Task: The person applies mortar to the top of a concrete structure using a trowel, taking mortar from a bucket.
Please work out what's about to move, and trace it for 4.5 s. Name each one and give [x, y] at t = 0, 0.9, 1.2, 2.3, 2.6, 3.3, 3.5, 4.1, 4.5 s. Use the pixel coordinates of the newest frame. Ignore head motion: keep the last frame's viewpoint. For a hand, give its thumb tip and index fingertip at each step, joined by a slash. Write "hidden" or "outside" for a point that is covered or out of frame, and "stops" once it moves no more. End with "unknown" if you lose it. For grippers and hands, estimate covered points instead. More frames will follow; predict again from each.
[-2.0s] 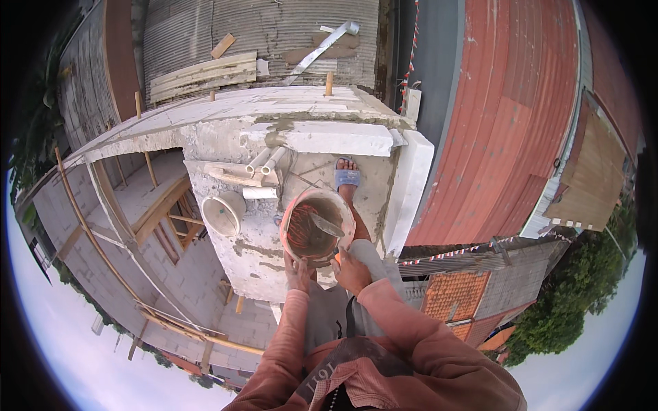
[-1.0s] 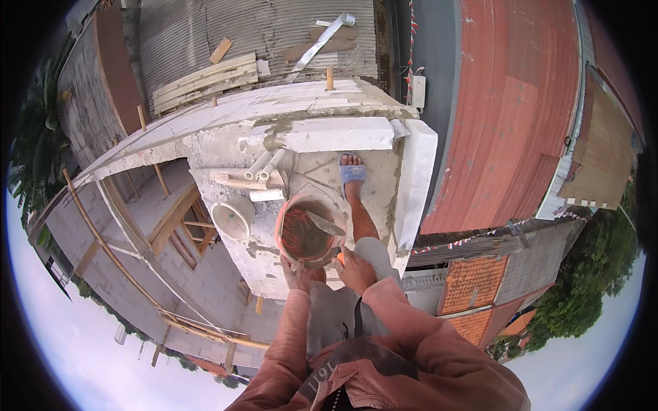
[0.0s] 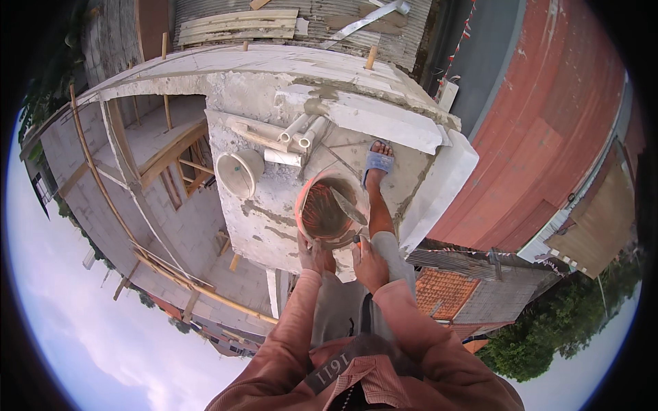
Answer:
red mortar bucket: [330, 209] [323, 209] [304, 234] [342, 166] [347, 174] stops
trowel with orange handle: [356, 218] [346, 200] [338, 220] [392, 220] [420, 203] [417, 214] [416, 215] [443, 202] [443, 198]
small white block piece: [443, 136] [443, 136] [443, 136] [443, 136] [443, 136] [444, 138] [445, 139] [446, 142] [446, 150]
left hand: [322, 238]/[307, 224] [307, 222]/[298, 202] [292, 234]/[286, 214] [312, 171]/[300, 162] [308, 171]/[300, 168] [425, 134]/[427, 125] [430, 120]/[435, 114] [442, 151]/[447, 131] [441, 164]/[450, 144]
right hand: [352, 249]/[362, 236] [366, 211]/[369, 207] [356, 223]/[363, 214] [398, 235]/[394, 227] [422, 224]/[420, 216] [419, 233]/[415, 226] [418, 234]/[414, 227] [437, 228]/[442, 219] [433, 224]/[443, 219]

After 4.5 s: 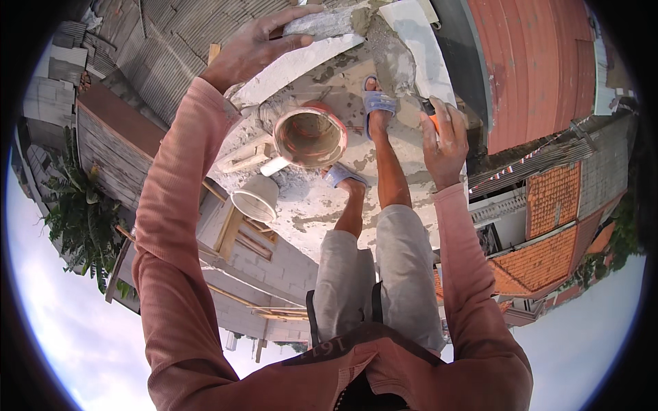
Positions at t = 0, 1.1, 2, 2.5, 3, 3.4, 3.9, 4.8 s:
trowel with orange handle: [405, 74] [391, 93] [411, 125] [402, 165] [404, 150] [400, 147] stops
small white block piece: [325, 23] [369, 57] [364, 77] [341, 9] [365, 5] hidden hidden hidden
left hand: [318, 39]/[319, 12] [341, 59]/[354, 61] [328, 78]/[369, 84] [321, 2]/[323, 4] [362, 7]/outside [368, 15]/[359, 4] [372, 20]/[363, 15] [374, 24]/[371, 18]
right hand: [425, 117]/[431, 100] [391, 138]/[410, 124] [414, 148]/[390, 149] [413, 183]/[395, 186] [414, 171]/[396, 175] [410, 168]/[394, 173] stops

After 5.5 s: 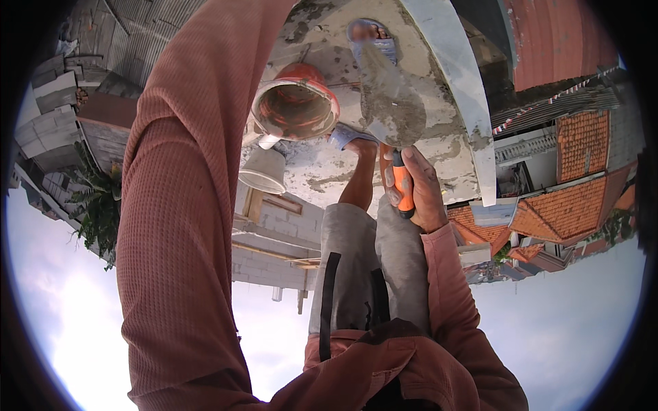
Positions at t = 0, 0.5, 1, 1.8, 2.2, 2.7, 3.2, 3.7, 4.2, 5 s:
red mortar bucket: [295, 105] [295, 105] [295, 105] [295, 105] [295, 105] [304, 95] [315, 83] [319, 89] [321, 86] [327, 87]
trowel with orange handle: [394, 119] [393, 119] [395, 119] [393, 119] [366, 133] [308, 119] [306, 115] [330, 95] [326, 80] [326, 84]
left hand: outside outside outside outside [215, 32]/[229, 19] [289, 130]/[269, 132] [302, 123]/[285, 111] [300, 129]/[281, 114] [300, 126]/[280, 110] [307, 125]/[285, 106]
right hand: [409, 148]/[390, 157] [409, 148]/[387, 157] [411, 148]/[389, 156] [410, 147]/[388, 156] [380, 163]/[378, 168] [312, 136]/[323, 138] [317, 132]/[323, 122] [353, 109]/[354, 98] [361, 99]/[355, 87] [363, 100]/[356, 88]

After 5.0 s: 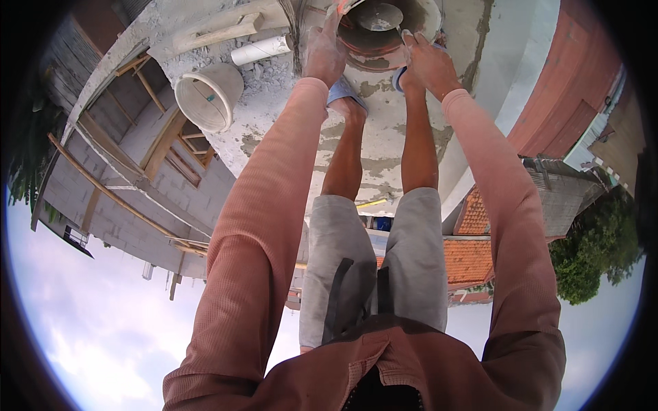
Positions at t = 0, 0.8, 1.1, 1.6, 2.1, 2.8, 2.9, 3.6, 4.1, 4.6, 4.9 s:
red mortar bucket: [387, 23] [388, 24] [392, 25] [379, 30] [329, 22] [347, 21] [355, 22] [292, 22] [370, 26] [378, 26] [390, 24]
trowel with orange handle: [385, 20] [409, 25] [410, 32] [382, 44] [432, 46] outside outside [370, 42] [385, 44] [360, 26] [386, 50]
left hand: [341, 42]/[335, 7] [342, 45]/[339, 12] [352, 47]/[345, 15] [340, 57]/[324, 28] [298, 37]/[287, 26] [346, 64]/[317, 43] [351, 68]/[320, 46] [290, 39]/[272, 28] [323, 34]/[315, 18] [331, 38]/[322, 22] [346, 27]/[336, 7]
right hand: [414, 56]/[411, 42] [418, 64]/[421, 56] [407, 58]/[410, 55] [391, 58]/[398, 65] [446, 76]/[425, 77] outside outside/[463, 2] [412, 95]/[415, 88] [398, 79]/[401, 64] [385, 70]/[384, 47] [414, 77]/[410, 64]

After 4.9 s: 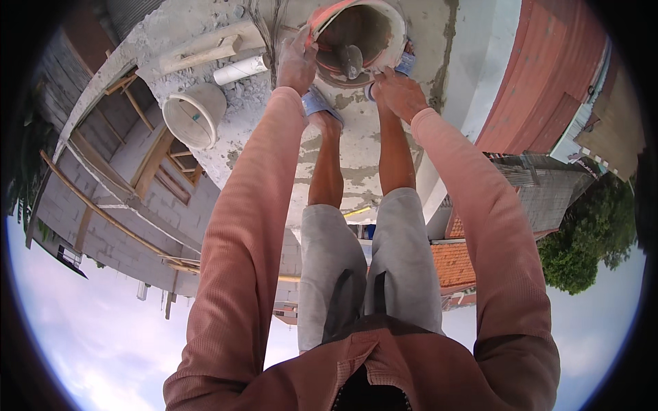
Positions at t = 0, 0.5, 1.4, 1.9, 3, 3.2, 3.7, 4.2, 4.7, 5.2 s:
red mortar bucket: [356, 39] [368, 43] [364, 41] [367, 41] [326, 44] [334, 42] stops
trowel with orange handle: [355, 64] [394, 36] [377, 49] [381, 48] [465, 37] [481, 17] [508, 3] [537, 27] [534, 5] outside
left hand: [315, 45]/[306, 27] [345, 57]/[332, 36] [338, 52]/[322, 32] [346, 60]/[332, 40] [281, 82]/[265, 69] [304, 99]/[286, 87] [308, 107]/[292, 95] [310, 131]/[292, 120] [308, 151]/[292, 137] [302, 164]/[286, 154]
right hand: [382, 87]/[379, 74] [397, 71]/[403, 63] [390, 85]/[392, 73] [378, 81]/[383, 76] [475, 61]/[452, 53] [504, 35]/[478, 27] [537, 20]/[512, 10] [557, 55]/[538, 47] [564, 36]/[552, 11] [542, 8]/[534, 11]

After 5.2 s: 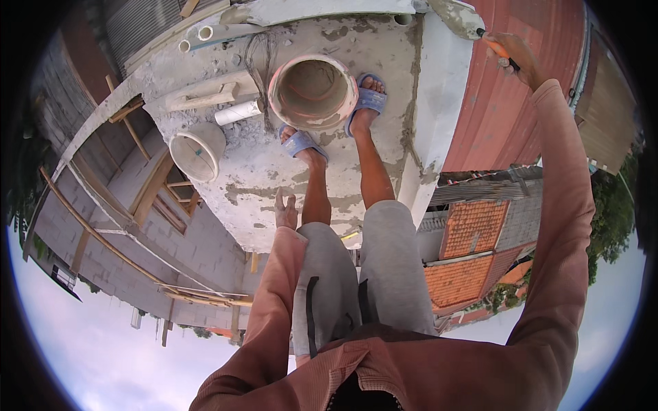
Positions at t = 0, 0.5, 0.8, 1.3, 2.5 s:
trowel with orange handle: [468, 25] [477, 24] [492, 31] [380, 120] [330, 94]
left hand: [288, 198]/[274, 189] [287, 219]/[276, 210] [291, 229]/[283, 222] [309, 260]/[307, 254] [273, 271]/[279, 264]
right hand: [484, 35]/[479, 39] [503, 44]/[503, 47] [513, 51]/[510, 54] [405, 143]/[407, 146] [348, 107]/[350, 109]

